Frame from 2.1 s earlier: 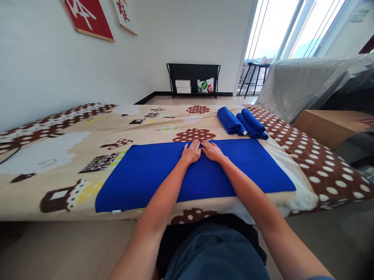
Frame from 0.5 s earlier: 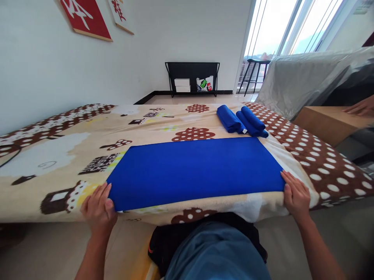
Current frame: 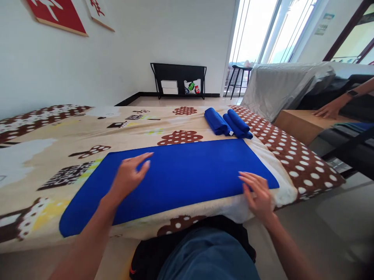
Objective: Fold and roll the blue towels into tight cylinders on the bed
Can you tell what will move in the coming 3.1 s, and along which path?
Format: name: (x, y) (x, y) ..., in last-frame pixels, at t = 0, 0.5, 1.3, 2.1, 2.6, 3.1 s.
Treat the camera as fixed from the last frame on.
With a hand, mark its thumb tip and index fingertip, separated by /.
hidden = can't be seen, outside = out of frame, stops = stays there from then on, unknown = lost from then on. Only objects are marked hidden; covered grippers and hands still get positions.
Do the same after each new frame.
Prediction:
rolled blue towel: (238, 124) (238, 124) (234, 121) (274, 102) (286, 100) (302, 97)
left hand: (149, 163)/(153, 154) (189, 146)/(189, 141) (187, 145)/(188, 140) stops
right hand: (244, 187)/(238, 179) (189, 233)/(178, 212) (236, 134)/(242, 123) (280, 83)/(278, 88) unknown

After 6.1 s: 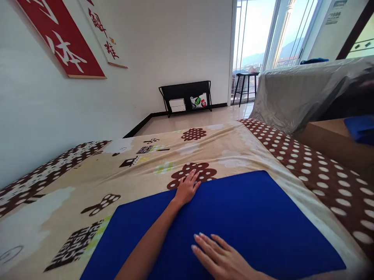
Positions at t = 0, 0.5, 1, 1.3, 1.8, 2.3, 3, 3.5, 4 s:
blue towel: (207, 226) (208, 227) (212, 221) (215, 172) (186, 166) (187, 152) (206, 208) (207, 219) (211, 235)
left hand: (199, 182)/(200, 174) (200, 183)/(197, 185) (195, 171)/(190, 175) (135, 121)/(137, 127) (60, 124)/(63, 114) (114, 116)/(113, 120) (155, 264)/(157, 267) outside (178, 268)/(183, 263)

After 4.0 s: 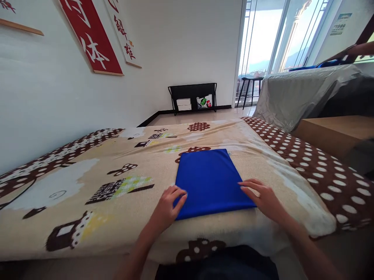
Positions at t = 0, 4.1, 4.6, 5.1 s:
bunch of blue, purple and green towels: hidden hidden outside (175, 111)

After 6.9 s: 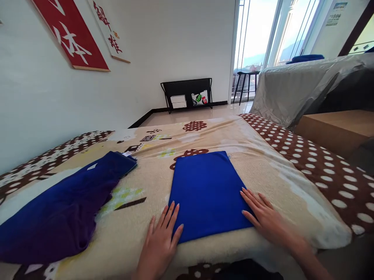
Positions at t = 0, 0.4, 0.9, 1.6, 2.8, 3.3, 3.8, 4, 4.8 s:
left hand: (180, 224)/(180, 204) (194, 166)/(192, 158) (201, 202)/(202, 186) (163, 252)/(175, 241) (159, 243)/(160, 235) (162, 239)/(168, 231) (190, 245)/(198, 234) (173, 257)/(180, 240) (157, 251)/(164, 247)
right hand: (241, 209)/(236, 191) (202, 166)/(200, 159) (219, 194)/(214, 179) (263, 222)/(252, 216) (266, 224)/(261, 221) (258, 221)/(252, 214) (230, 240)/(217, 233) (250, 237)/(239, 226) (268, 226)/(260, 222)

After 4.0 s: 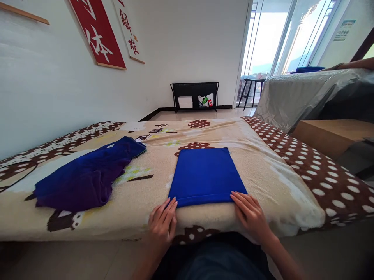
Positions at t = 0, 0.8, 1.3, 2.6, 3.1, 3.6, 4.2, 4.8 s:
left hand: (174, 215)/(180, 202) (162, 208)/(167, 207) (177, 200)/(181, 193) (205, 202)/(209, 189) (170, 205)/(178, 193) (167, 201)/(172, 196) (174, 202)/(181, 194) (181, 211)/(189, 201)
right hand: (238, 207)/(229, 197) (253, 200)/(247, 198) (238, 194)/(234, 189) (214, 199)/(209, 190) (246, 198)/(238, 186) (250, 198)/(244, 191) (245, 192)/(241, 187) (238, 206)/(230, 197)

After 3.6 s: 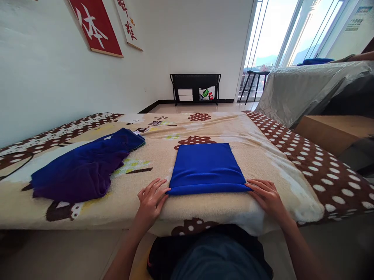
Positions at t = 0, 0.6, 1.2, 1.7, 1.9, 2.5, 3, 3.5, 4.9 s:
left hand: (166, 194)/(171, 190) (173, 195)/(180, 188) (180, 204)/(189, 195) (188, 192)/(195, 185) (202, 194)/(208, 187) (204, 190)/(207, 179) (169, 196)/(175, 187) (169, 186)/(175, 180) (173, 188)/(177, 175)
right hand: (250, 192)/(244, 186) (246, 187)/(242, 182) (238, 200)/(230, 192) (232, 188)/(225, 183) (218, 193)/(210, 187) (211, 190)/(207, 180) (246, 191)/(241, 182) (244, 180)/(241, 177) (241, 184)/(236, 172)

